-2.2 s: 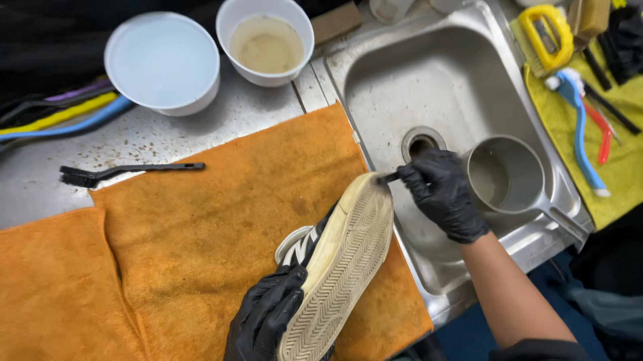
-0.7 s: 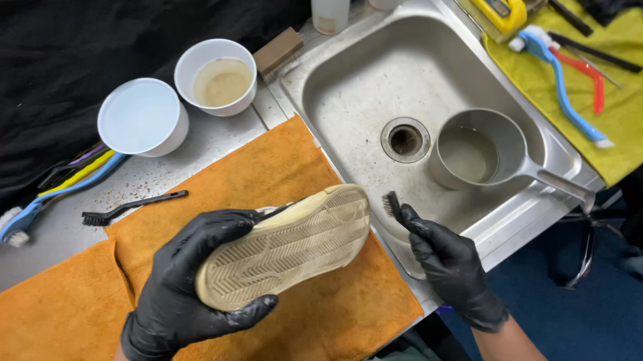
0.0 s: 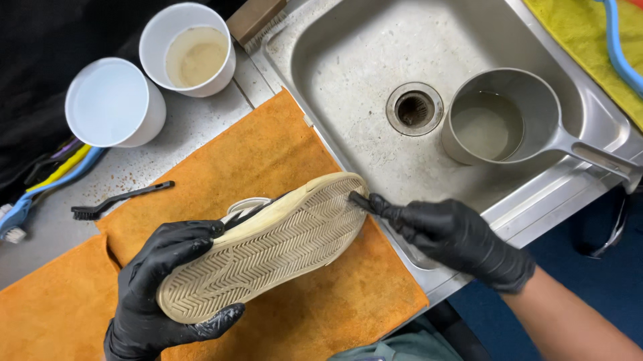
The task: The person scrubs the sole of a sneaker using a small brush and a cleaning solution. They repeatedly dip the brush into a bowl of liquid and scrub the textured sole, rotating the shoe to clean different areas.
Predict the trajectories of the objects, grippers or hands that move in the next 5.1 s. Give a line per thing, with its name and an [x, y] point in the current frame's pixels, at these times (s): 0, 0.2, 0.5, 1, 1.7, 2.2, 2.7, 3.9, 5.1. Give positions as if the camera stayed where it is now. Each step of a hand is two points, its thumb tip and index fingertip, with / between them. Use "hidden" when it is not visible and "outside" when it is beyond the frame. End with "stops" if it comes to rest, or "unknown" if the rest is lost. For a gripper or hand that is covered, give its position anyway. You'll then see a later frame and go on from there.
black and white sneaker with cream sole: [266, 248] [263, 246] [264, 250] [267, 254] [267, 256] [266, 260] [265, 262] [262, 263] [322, 288]
small black scrub brush: [371, 208] [356, 193] [354, 187] [371, 192] [365, 176] [372, 204] [332, 195] [333, 219] [363, 251]
left hand: [244, 313]/[207, 250] [242, 314]/[203, 252] [239, 317]/[201, 257] [242, 321]/[206, 264] [246, 324]/[205, 271] [245, 327]/[205, 272] [246, 332]/[209, 282] [244, 333]/[205, 282] [286, 360]/[278, 335]
right hand: [402, 246]/[393, 228] [382, 221]/[370, 205] [378, 210]/[365, 196] [398, 221]/[393, 203] [387, 203]/[377, 190] [398, 235]/[388, 217] [365, 222]/[355, 211] [369, 247]/[349, 227] [389, 287]/[375, 259]

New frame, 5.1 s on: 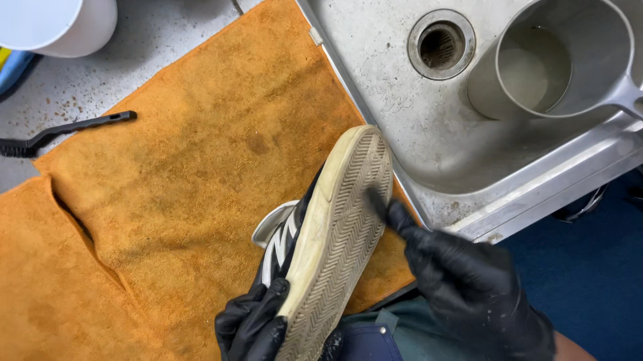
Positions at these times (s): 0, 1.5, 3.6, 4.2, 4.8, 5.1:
small black scrub brush: [385, 213] [380, 202] [400, 195] [387, 201] [391, 184] [394, 172]
left hand: [282, 330]/[273, 302] [274, 342]/[274, 328] unknown
right hand: [414, 257]/[400, 224] [408, 252]/[394, 214] [422, 170]/[424, 202] [409, 173]/[414, 205] [412, 154]/[422, 184] [414, 144]/[429, 171]

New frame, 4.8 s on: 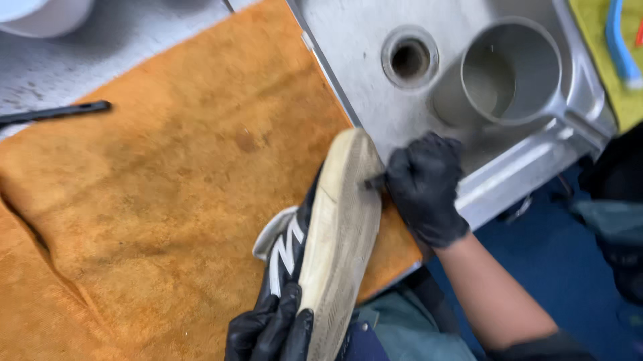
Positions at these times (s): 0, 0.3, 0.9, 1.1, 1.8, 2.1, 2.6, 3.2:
black and white sneaker with cream sole: hidden [328, 247] [304, 250] [301, 243] [290, 243] stops
small black scrub brush: [379, 182] [382, 170] [460, 162] [445, 158] [382, 157] [388, 153] [401, 178] [387, 158]
right hand: [399, 154]/[407, 181] [401, 144]/[414, 169] [486, 203]/[467, 167] [458, 194]/[457, 147] [402, 195]/[399, 172] [417, 195]/[405, 170] [419, 214]/[414, 184] [397, 193]/[393, 166]

